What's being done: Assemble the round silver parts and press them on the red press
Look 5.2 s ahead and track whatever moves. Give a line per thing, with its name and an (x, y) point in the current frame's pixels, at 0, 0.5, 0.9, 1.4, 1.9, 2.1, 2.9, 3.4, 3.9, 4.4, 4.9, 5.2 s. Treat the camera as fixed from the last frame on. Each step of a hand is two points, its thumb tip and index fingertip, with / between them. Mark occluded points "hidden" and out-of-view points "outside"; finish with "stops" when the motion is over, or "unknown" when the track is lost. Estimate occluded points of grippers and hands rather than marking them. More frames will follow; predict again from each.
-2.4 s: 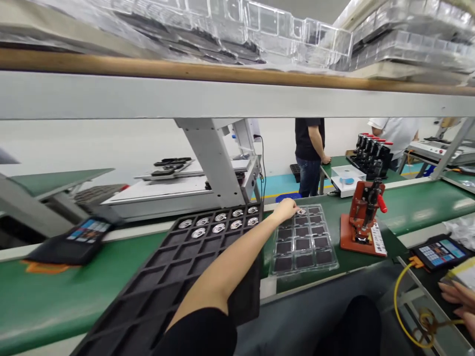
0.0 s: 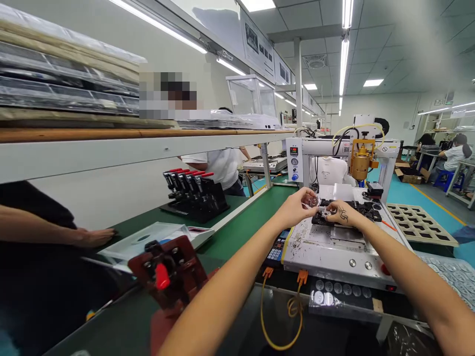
round silver watch case: (325, 213) (316, 213) (254, 205) stops
round silver watch case: (308, 203) (271, 228) (280, 284) (315, 292) (311, 295) (316, 297) (286, 298) (283, 300) (283, 300) (286, 301) (282, 303) (285, 306)
small silver disc cover: hidden hidden hidden hidden hidden hidden (326, 307) (319, 311) (306, 306) (299, 307) (312, 313) (314, 316)
left hand: (200, 214)/(198, 203) (184, 245)/(183, 229) (182, 298)/(184, 281) (210, 321)/(213, 304) (207, 326)/(213, 312) (212, 326)/(214, 310) (205, 321)/(210, 313) (204, 328)/(211, 317) (206, 332)/(212, 318) (209, 334)/(216, 320) (203, 334)/(211, 321) (204, 337)/(212, 323)
right hand: (207, 220)/(210, 217) (203, 218)/(207, 218) (291, 265)/(299, 268) (217, 301)/(210, 300) (220, 326)/(214, 329) (237, 321)/(234, 323) (231, 322)/(239, 338) (231, 328)/(242, 349) (223, 324)/(231, 341) (215, 330)/(223, 346) (235, 336)/(247, 355) (237, 340)/outside

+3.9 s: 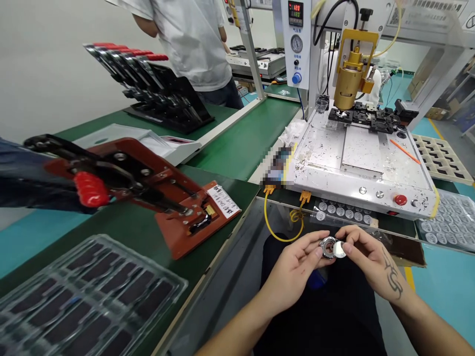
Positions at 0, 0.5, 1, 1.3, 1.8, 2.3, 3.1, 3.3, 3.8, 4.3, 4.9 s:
round silver watch case: (329, 247) (327, 245) (330, 251) (332, 254) (332, 256) (333, 252) (330, 250) (331, 250) (331, 247) (329, 241) (315, 226)
small silver disc cover: (339, 249) (328, 248) (350, 259) (351, 262) (350, 260) (335, 255) (328, 252) (329, 252) (329, 247) (324, 239) (317, 230)
left hand: (209, 251)/(214, 238) (213, 253)/(218, 240) (208, 255)/(215, 242) (209, 257)/(216, 244) (210, 255)/(217, 243) (216, 254)/(220, 242) (216, 256)/(223, 244) (216, 257)/(223, 245) (218, 261)/(223, 246) (208, 251)/(210, 229) (205, 250)/(202, 249)
right hand: (227, 246)/(231, 256) (218, 248)/(223, 258) (240, 257)/(247, 269) (241, 260)/(246, 272) (239, 258)/(244, 267) (226, 253)/(230, 264) (221, 252)/(227, 263) (222, 252)/(227, 263) (220, 253)/(228, 262) (215, 253)/(211, 251) (202, 249)/(201, 245)

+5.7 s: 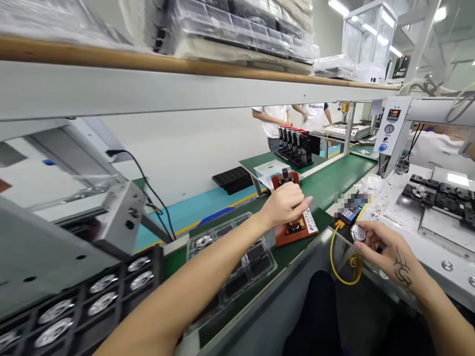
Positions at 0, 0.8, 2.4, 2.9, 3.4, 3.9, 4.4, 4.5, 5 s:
round silver watch case: (420, 193) (420, 193) (420, 193) (420, 193) (420, 193) (420, 193) outside outside outside
round silver watch case: (358, 233) (302, 208) (218, 195) (218, 195) (218, 195) (218, 195) hidden hidden hidden
round silver watch case: (203, 240) (203, 240) (203, 240) (203, 240) (247, 210) outside hidden hidden outside
round silver watch case: (295, 227) (287, 214) (123, 223) (123, 246) (123, 246) hidden hidden hidden hidden
small silver disc cover: (358, 233) (300, 209) hidden hidden hidden hidden hidden hidden hidden
red-handled press lever: (291, 196) (279, 150) hidden (270, 225) stops
left hand: (193, 202)/(178, 216) (180, 233)/(180, 231) outside (63, 257)/(60, 255) (138, 233)/(137, 236) (262, 251)/(268, 253) (293, 206)/(294, 195) (293, 207)/(293, 199) (301, 188)/(299, 179)
right hand: (240, 248)/(238, 233) (191, 229)/(191, 221) unknown

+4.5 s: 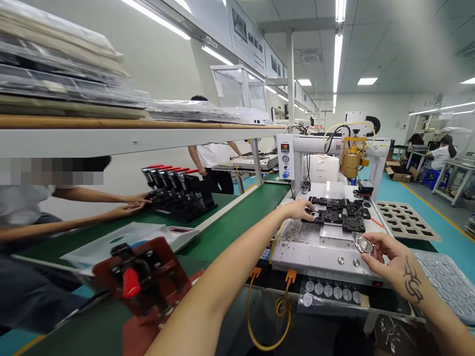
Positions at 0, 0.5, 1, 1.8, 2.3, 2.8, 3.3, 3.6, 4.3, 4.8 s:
round silver watch case: (312, 213) (306, 195) (264, 228) (309, 308) (302, 299) (303, 300) (285, 302) (276, 301) stops
round silver watch case: (364, 244) (320, 211) (301, 211) (232, 211) stops
small silver disc cover: hidden hidden hidden hidden hidden (330, 300) (309, 303) (301, 303) (279, 303) (279, 304)
left hand: (197, 224)/(197, 216) (193, 209)/(192, 201) (161, 243)/(161, 228) (189, 323)/(193, 303) (190, 326)/(190, 313) (196, 327)/(195, 308) (193, 329)/(195, 314) (188, 329)/(196, 316) (190, 337)/(199, 321) (196, 345)/(201, 323)
right hand: (244, 256)/(243, 241) (204, 223)/(206, 217) (193, 219)/(197, 218) (242, 295)/(241, 295) (199, 308)/(192, 305) (217, 313)/(215, 317) (212, 318)/(218, 330) (213, 323)/(221, 342) (197, 332)/(206, 348) (198, 337)/(206, 349)

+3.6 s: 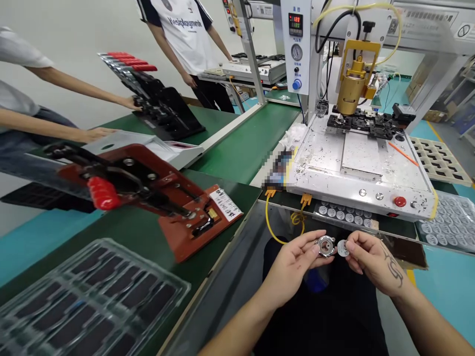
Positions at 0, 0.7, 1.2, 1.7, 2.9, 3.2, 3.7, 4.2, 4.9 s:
round silver watch case: (326, 246) (320, 243) (320, 244) (316, 239) (260, 197) (256, 191) (241, 168) (233, 145) (217, 151)
round silver watch case: hidden hidden hidden hidden (213, 188) (213, 188) (213, 188) (213, 188) (196, 163)
small silver disc cover: (343, 248) (322, 245) (321, 246) hidden (260, 197) (256, 191) (241, 168) (233, 145) (217, 151)
red-handled press lever: (104, 194) (104, 194) (104, 194) (104, 194) (104, 194) (104, 194) (193, 138) (168, 31) (156, 58)
left hand: (206, 248)/(210, 236) (209, 255)/(213, 241) (213, 259)/(215, 242) (201, 256)/(201, 229) (129, 227)/(145, 233) (143, 241)/(145, 242) (33, 219)/(53, 226) outside (86, 235)/(84, 230)
right hand: (228, 245)/(232, 256) (214, 250)/(220, 261) (213, 252)/(220, 261) (207, 253)/(206, 252) (146, 239)/(153, 237) (146, 247)/(141, 234) (134, 236)/(114, 227) (112, 217)/(111, 204) (102, 221)/(102, 212)

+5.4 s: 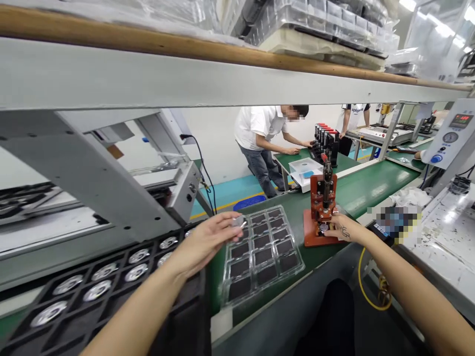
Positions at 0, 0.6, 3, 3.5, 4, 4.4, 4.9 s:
round silver watch case: (324, 228) (277, 208) hidden hidden hidden hidden hidden
round silver watch case: (240, 222) (193, 229) hidden hidden hidden hidden hidden
small silver disc cover: (324, 228) (277, 208) hidden hidden hidden hidden hidden
left hand: (126, 232)/(123, 222) (68, 271)/(67, 274) unknown

